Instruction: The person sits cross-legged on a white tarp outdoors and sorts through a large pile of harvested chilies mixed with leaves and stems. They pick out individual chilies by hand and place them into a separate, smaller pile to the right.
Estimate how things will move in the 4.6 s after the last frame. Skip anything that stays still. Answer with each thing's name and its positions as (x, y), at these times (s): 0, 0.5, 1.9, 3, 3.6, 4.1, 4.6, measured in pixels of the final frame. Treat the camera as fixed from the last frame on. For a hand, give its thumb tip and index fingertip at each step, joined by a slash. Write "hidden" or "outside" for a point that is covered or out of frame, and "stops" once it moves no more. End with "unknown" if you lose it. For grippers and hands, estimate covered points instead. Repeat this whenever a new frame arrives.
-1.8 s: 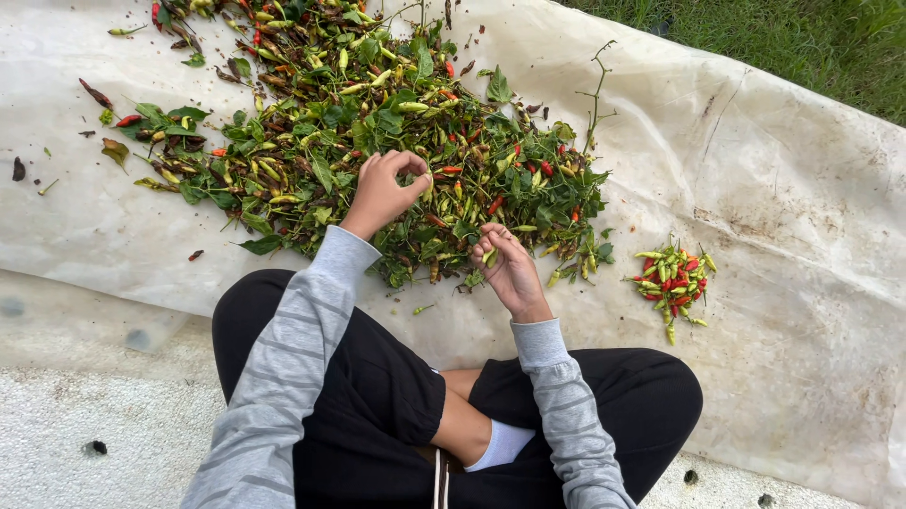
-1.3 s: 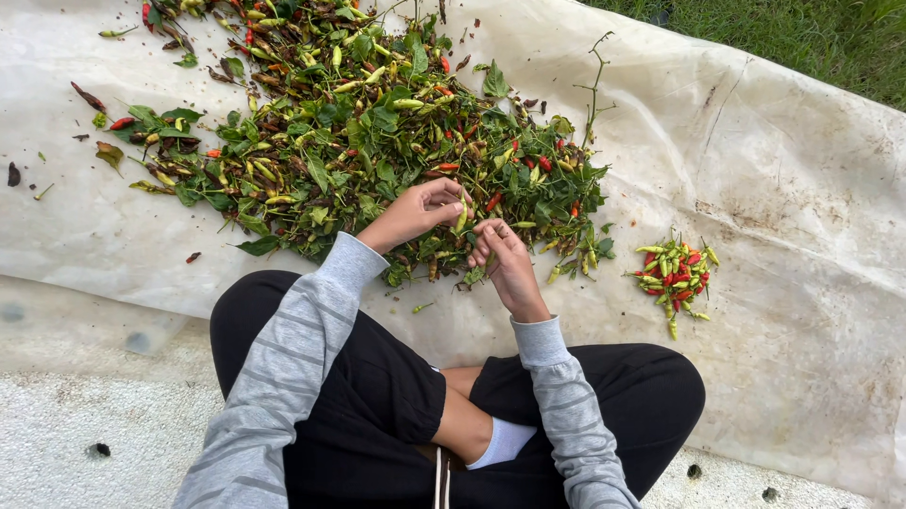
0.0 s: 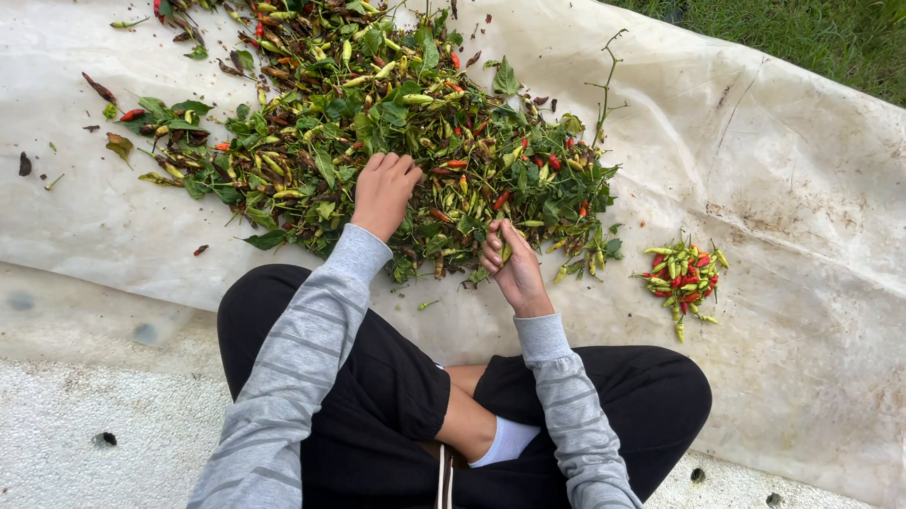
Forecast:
pale green chili: hidden hidden hidden (483, 227) (510, 213) (513, 220) hidden
left hand: (410, 191)/(412, 182) (376, 166)/(392, 149) (403, 188)/(406, 175) (476, 225)/(480, 220) (447, 235)/(443, 242) (402, 173)/(415, 166) (401, 199)/(399, 196)
right hand: (507, 221)/(493, 226) (500, 225)/(490, 228) (495, 228)/(485, 232) (482, 227)/(478, 227) (511, 219)/(499, 218) (517, 216)/(497, 216) (506, 218)/(488, 221)

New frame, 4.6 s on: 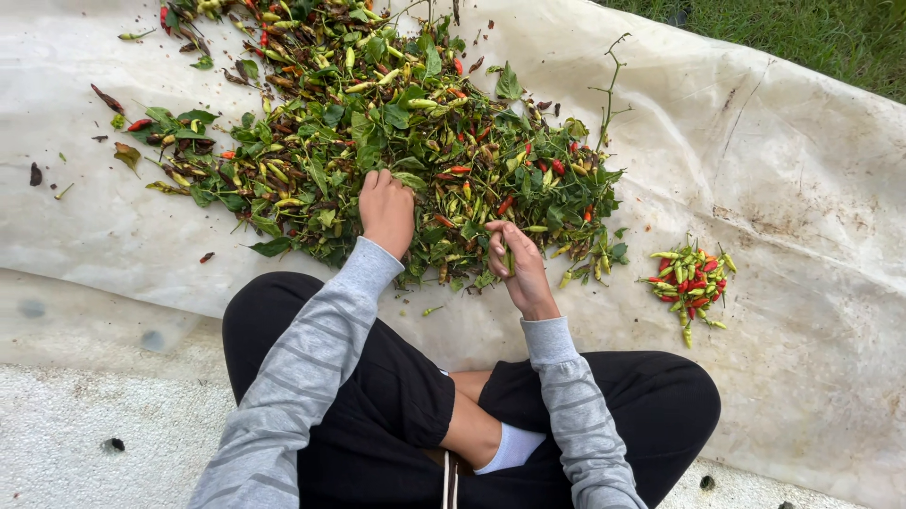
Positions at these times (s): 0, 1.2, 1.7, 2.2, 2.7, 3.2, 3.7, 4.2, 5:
pale green chili: hidden hidden (443, 182) (491, 225) hidden hidden hidden hidden hidden
left hand: (403, 206)/(401, 203) (426, 205)/(431, 196) (443, 175)/(445, 173) (476, 216)/(478, 224) (451, 207)/(444, 209) (436, 211)/(420, 202) (438, 222)/(432, 205) (449, 208)/(456, 192) (460, 234)/(464, 215)
right hand: (508, 225)/(490, 228) (499, 227)/(484, 233) (503, 227)/(487, 231) (506, 222)/(498, 230) (527, 216)/(514, 218) (505, 222)/(493, 229) stops

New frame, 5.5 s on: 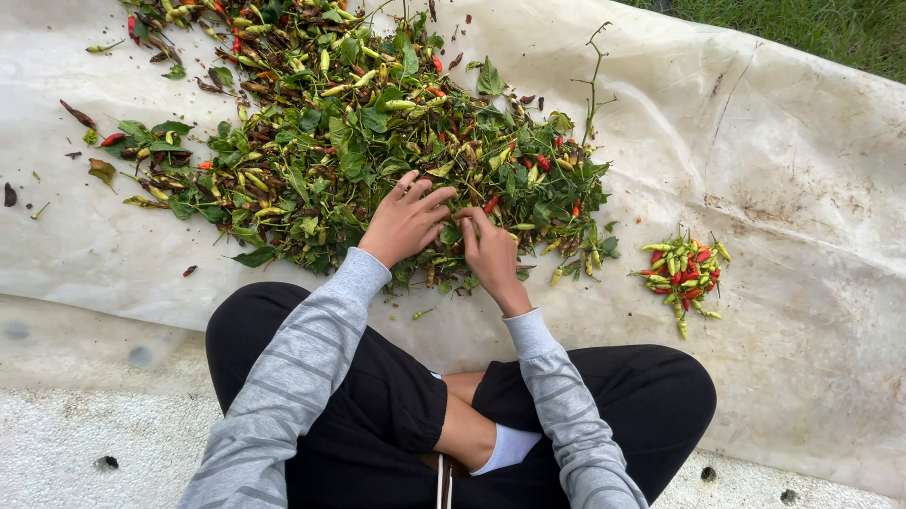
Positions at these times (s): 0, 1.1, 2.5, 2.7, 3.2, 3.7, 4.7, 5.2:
handful of green chilies: hidden hidden hidden (520, 262) (541, 263) (727, 277) hidden hidden
left hand: (444, 228)/(438, 215) (446, 220)/(434, 220) (425, 204)/(425, 171) (355, 210)/(341, 176) (429, 217)/(423, 163) (524, 322)/(556, 312) (532, 320)/(572, 303) (501, 303)/(526, 276)
right hand: (463, 220)/(456, 220) (462, 242)/(453, 238) (516, 221)/(502, 226) (509, 227)/(494, 226) (553, 231)/(527, 226) (756, 265)/(755, 257) (777, 264)/(780, 259) (764, 273)/(786, 248)

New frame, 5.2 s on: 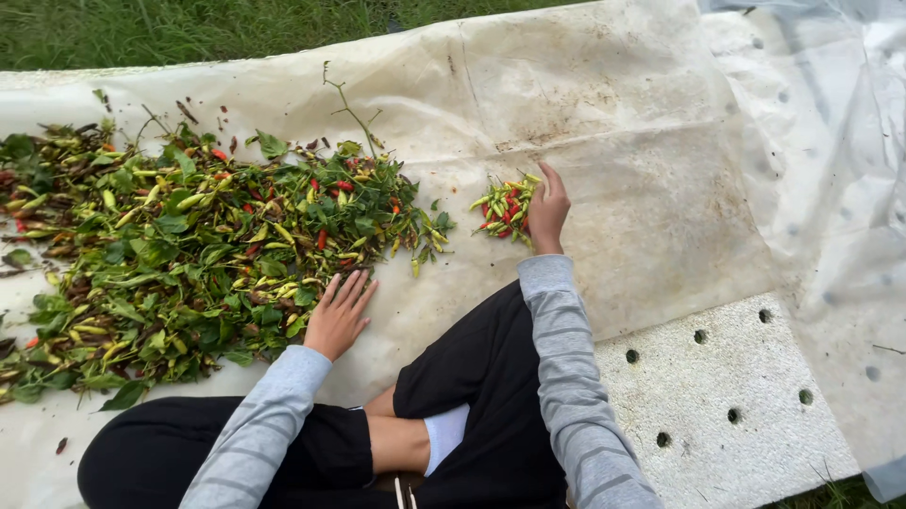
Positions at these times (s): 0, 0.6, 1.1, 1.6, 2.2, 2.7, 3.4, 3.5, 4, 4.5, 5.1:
orange chili: (22, 334) (22, 334) (22, 334) (22, 334) outside outside hidden hidden hidden hidden hidden
red chili: hidden hidden hidden hidden hidden hidden hidden hidden outside (8, 183) (44, 202)
heap of chilies, leaves and stems: (191, 247) (191, 247) (216, 247) (172, 252) (141, 244) stops
left hand: (371, 317)/(379, 283) (174, 281)/(159, 259) (151, 281)/(118, 291) (234, 268)/(173, 262) (194, 263)/(138, 254) (207, 272)/(160, 255) (216, 252)/(161, 258) (215, 251)/(157, 258) (178, 272)/(109, 269) (167, 276)/(98, 263) (175, 254)/(105, 254)
right hand: (539, 187)/(539, 162) (444, 208)/(418, 187) (375, 240)/(349, 226) (184, 234)/(139, 221) (45, 319)/(47, 319) outside (77, 196)/(67, 192) (143, 207)/(133, 198) (1, 206)/(2, 208) (18, 212)/(9, 212) (41, 199)/(33, 194)

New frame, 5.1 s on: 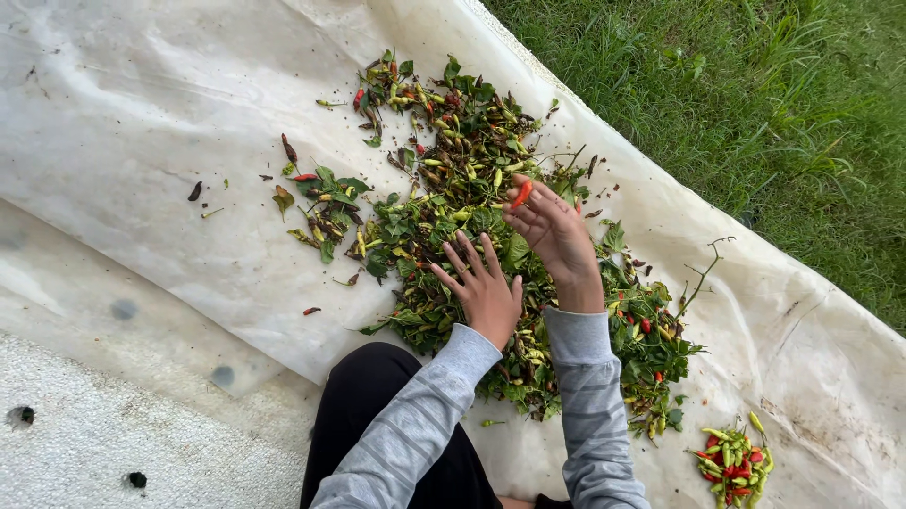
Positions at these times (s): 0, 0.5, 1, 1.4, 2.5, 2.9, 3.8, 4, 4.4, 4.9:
left hand: (518, 276)/(483, 235) (516, 267)/(478, 230) (488, 270)/(474, 229) (480, 272)/(471, 229) (514, 268)/(477, 228) (477, 268)/(461, 229) (512, 278)/(491, 257) (514, 272)/(480, 231) (500, 250)/(479, 230) (487, 245)/(490, 221)
right hand: (533, 197)/(517, 179) (533, 197)/(526, 190) (419, 100)/(412, 92) (409, 119)/(417, 117) (435, 117)/(420, 112) (386, 96)/(355, 78) (444, 247)/(403, 272) (526, 158)/(484, 129) (510, 171)/(473, 155) (569, 259)/(506, 262)

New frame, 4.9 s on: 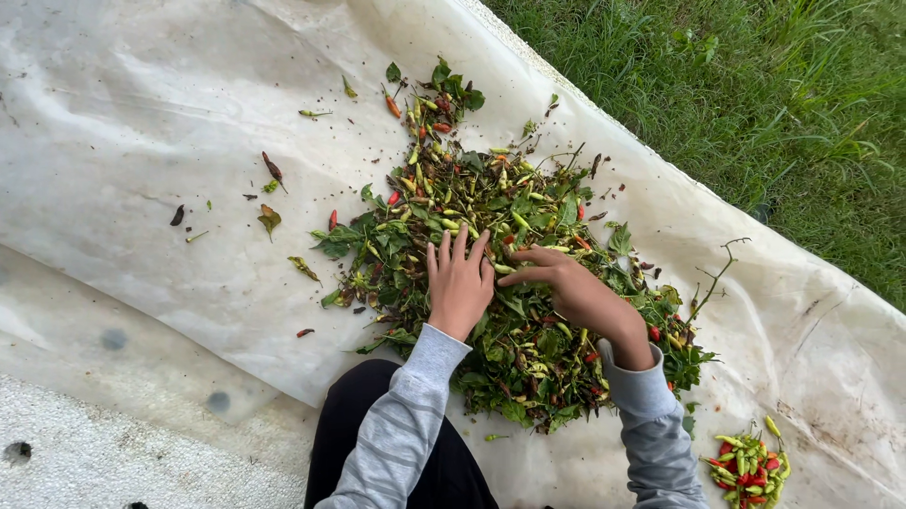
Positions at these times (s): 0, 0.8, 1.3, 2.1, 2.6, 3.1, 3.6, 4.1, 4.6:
red chili: hidden hidden hidden hidden hidden hidden (562, 194) (624, 324) (767, 481)
small yellow-orange chili: hidden hidden hidden hidden hidden (507, 148) (567, 164) (633, 300) hidden
left hand: (483, 261)/(486, 234) (470, 265)/(467, 223) (470, 265)/(469, 224) (469, 265)/(470, 225) (470, 267)/(471, 224) (471, 268)/(470, 224) (468, 263)/(470, 223) (533, 286)/(544, 257) (625, 423)/(647, 416)
right hand: (568, 280)/(502, 284) (510, 152)/(512, 148) (505, 148)/(512, 142) (542, 107)/(533, 125) (506, 160)/(506, 157) (505, 154)/(508, 147) (568, 171)/(558, 163) (646, 294)/(623, 280) (822, 456)/(807, 463)

